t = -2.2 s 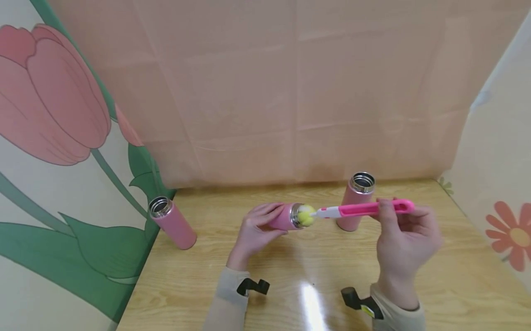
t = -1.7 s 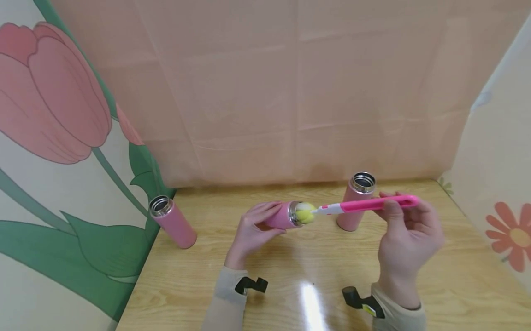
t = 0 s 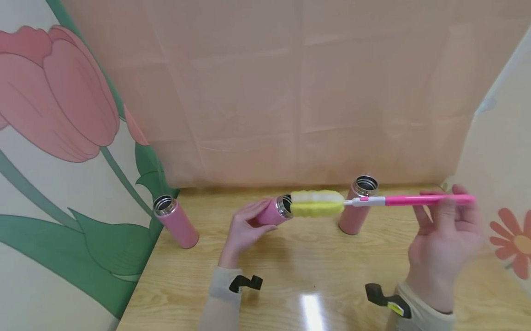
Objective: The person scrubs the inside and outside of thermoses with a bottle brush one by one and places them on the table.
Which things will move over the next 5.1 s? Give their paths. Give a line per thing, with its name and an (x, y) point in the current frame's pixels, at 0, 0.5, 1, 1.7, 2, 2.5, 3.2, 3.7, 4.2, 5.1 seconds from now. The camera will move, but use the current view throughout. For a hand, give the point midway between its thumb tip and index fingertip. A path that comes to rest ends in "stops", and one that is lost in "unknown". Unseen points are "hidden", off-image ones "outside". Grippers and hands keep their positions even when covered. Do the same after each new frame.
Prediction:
pink thermos: (273, 211) (277, 219) (280, 222) (279, 222) (283, 220) (279, 215) (277, 212) (276, 215) (284, 219) (274, 223)
pink bottle brush with yellow sponge: (383, 200) (370, 194) (363, 194) (356, 192) (356, 187) (360, 188) (357, 206) (356, 199) (352, 186) (349, 185)
left hand: (283, 214) (291, 219) (294, 222) (292, 221) (292, 221) (290, 217) (288, 214) (290, 217) (292, 220) (283, 205)
right hand: (462, 190) (440, 177) (429, 173) (418, 172) (421, 172) (422, 179) (414, 188) (421, 175) (417, 174) (411, 185)

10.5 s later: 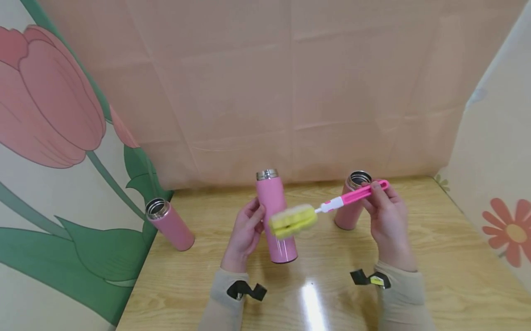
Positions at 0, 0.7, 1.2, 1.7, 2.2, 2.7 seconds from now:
pink thermos: (275, 214) (282, 218) (284, 221) (285, 219) (278, 210) (275, 210)
pink bottle brush with yellow sponge: (332, 204) (331, 191) (335, 187) (333, 189) (329, 207) (330, 220)
left hand: (278, 200) (286, 205) (288, 205) (287, 205) (279, 201) (277, 199)
right hand: (381, 182) (389, 182) (396, 182) (392, 181) (378, 181) (372, 186)

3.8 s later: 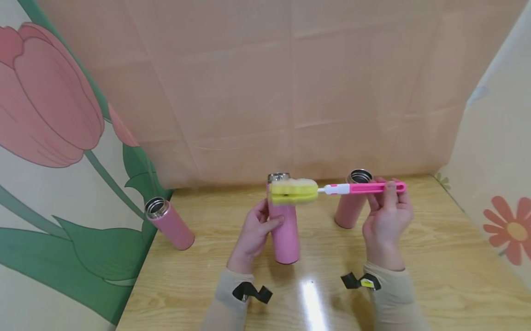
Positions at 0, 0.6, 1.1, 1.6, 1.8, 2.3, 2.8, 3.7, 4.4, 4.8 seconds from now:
pink thermos: (284, 220) (283, 219) (281, 217) (273, 208) (271, 205) (276, 210) (281, 220) (281, 217) (276, 211) (273, 209)
pink bottle brush with yellow sponge: (339, 189) (339, 189) (337, 196) (333, 212) (332, 216) (334, 200) (334, 190) (339, 190) (334, 203) (331, 214)
left hand: (292, 207) (287, 204) (282, 201) (276, 198) (275, 196) (278, 198) (290, 205) (285, 205) (279, 201) (276, 199)
right hand: (400, 180) (401, 180) (394, 178) (381, 182) (378, 184) (386, 179) (394, 180) (399, 179) (389, 179) (380, 182)

